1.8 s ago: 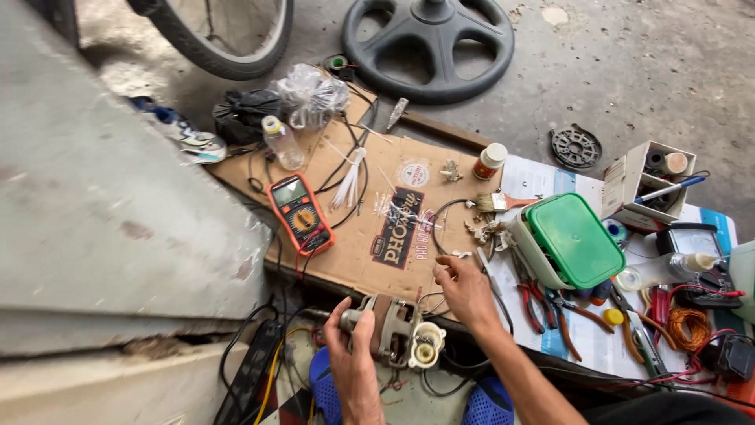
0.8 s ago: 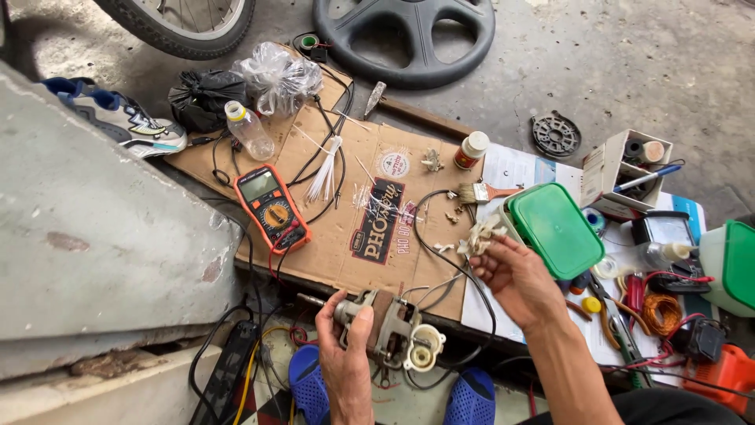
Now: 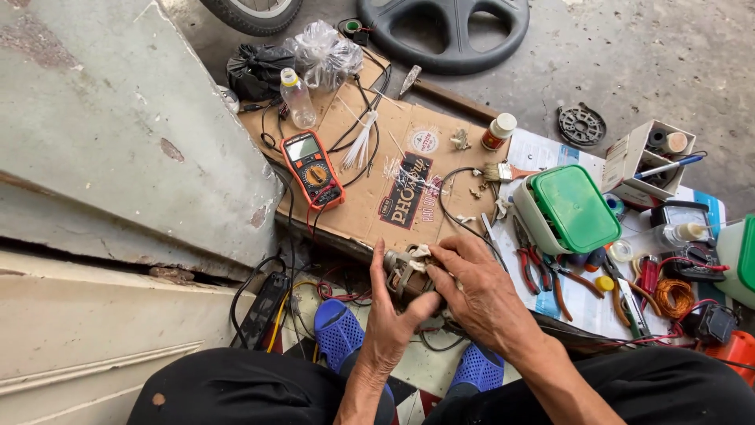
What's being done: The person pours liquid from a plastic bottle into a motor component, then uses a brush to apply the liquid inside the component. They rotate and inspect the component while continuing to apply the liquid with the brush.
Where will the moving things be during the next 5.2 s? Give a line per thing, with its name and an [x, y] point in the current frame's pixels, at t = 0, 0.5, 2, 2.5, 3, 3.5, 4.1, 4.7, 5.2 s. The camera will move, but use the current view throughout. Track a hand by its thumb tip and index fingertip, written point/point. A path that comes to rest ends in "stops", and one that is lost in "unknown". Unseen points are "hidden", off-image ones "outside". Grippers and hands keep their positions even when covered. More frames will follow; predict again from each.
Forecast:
small electric motor with white plastic gearbox: [410, 279] [424, 283] [400, 272] [386, 268] [377, 268] [380, 287] [376, 291] [368, 291] [368, 285]
crumpled dirty white rag: [419, 251] [424, 246] [498, 211] stops
small thin stick: hidden hidden hidden hidden hidden [423, 267] [414, 279] [413, 283] [411, 276]
left hand: [432, 295]/[382, 240] [455, 294]/[411, 253] [419, 277]/[370, 254] [398, 263]/[355, 257] [387, 271]/[345, 254] [375, 286]/[354, 256] [371, 296]/[352, 254] [363, 295]/[344, 255] [367, 287]/[347, 252]
right hand: [431, 266]/[427, 248] [436, 254]/[442, 254] [376, 169]/[377, 164] [375, 171]/[372, 172] [396, 173]/[390, 167] [435, 263]/[431, 268] [420, 285]/[414, 284] stops

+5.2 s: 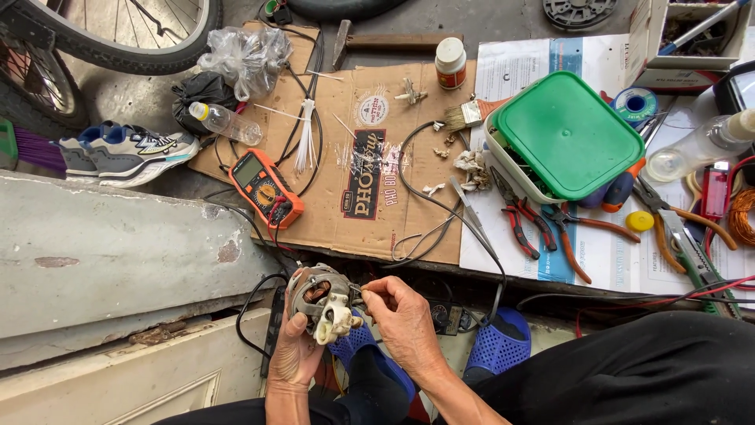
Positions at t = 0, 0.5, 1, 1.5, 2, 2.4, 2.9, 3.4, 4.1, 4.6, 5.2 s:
small electric motor with white plastic gearbox: [323, 302] [331, 303] [336, 290] [337, 281] [332, 275] [313, 283] [317, 292] [315, 294] [316, 290] [328, 285] [333, 286]
crumpled dirty white rag: [471, 169] [471, 169] [471, 169] [471, 169] [471, 169] [471, 169] [471, 169] [471, 169] [471, 169] [475, 164] [480, 157]
left hand: [307, 314]/[304, 270] [315, 313]/[306, 272] [320, 296]/[309, 265] [321, 282]/[316, 260] [317, 274]/[313, 260] [291, 285]/[290, 280] [298, 293]/[294, 297] [299, 292]/[293, 296] [298, 292]/[291, 286] [315, 282]/[301, 279] [320, 284]/[303, 277]
right hand: [365, 295]/[361, 298] [358, 288]/[363, 293] [362, 268]/[370, 290] [365, 176]/[370, 172] [366, 171]/[363, 159] [367, 276]/[368, 277] [347, 309]/[350, 302] [343, 320]/[339, 312] [447, 217]/[452, 199] [495, 165]/[490, 166] [466, 156]/[465, 163]

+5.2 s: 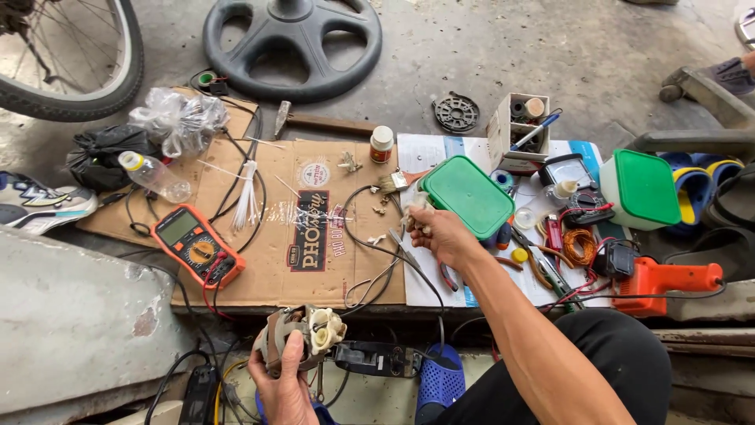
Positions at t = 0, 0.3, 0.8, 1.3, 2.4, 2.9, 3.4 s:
small electric motor with white plastic gearbox: [301, 336] [303, 337] [308, 333] [316, 341] [326, 344] [324, 341] [313, 342]
crumpled dirty white rag: [415, 213] [419, 210] [419, 205] [407, 240] [387, 229] stops
left hand: [293, 334]/[260, 335] [298, 334]/[262, 333] [305, 332]/[268, 328] [312, 349]/[279, 324] [283, 348]/[287, 321] [283, 345]/[273, 339] [280, 341]/[292, 314]
right hand: [409, 210]/[408, 216] [409, 215]/[412, 229] [410, 219]/[420, 233] [394, 257]/[406, 267] [435, 261]/[402, 282] [531, 237]/[520, 257] outside

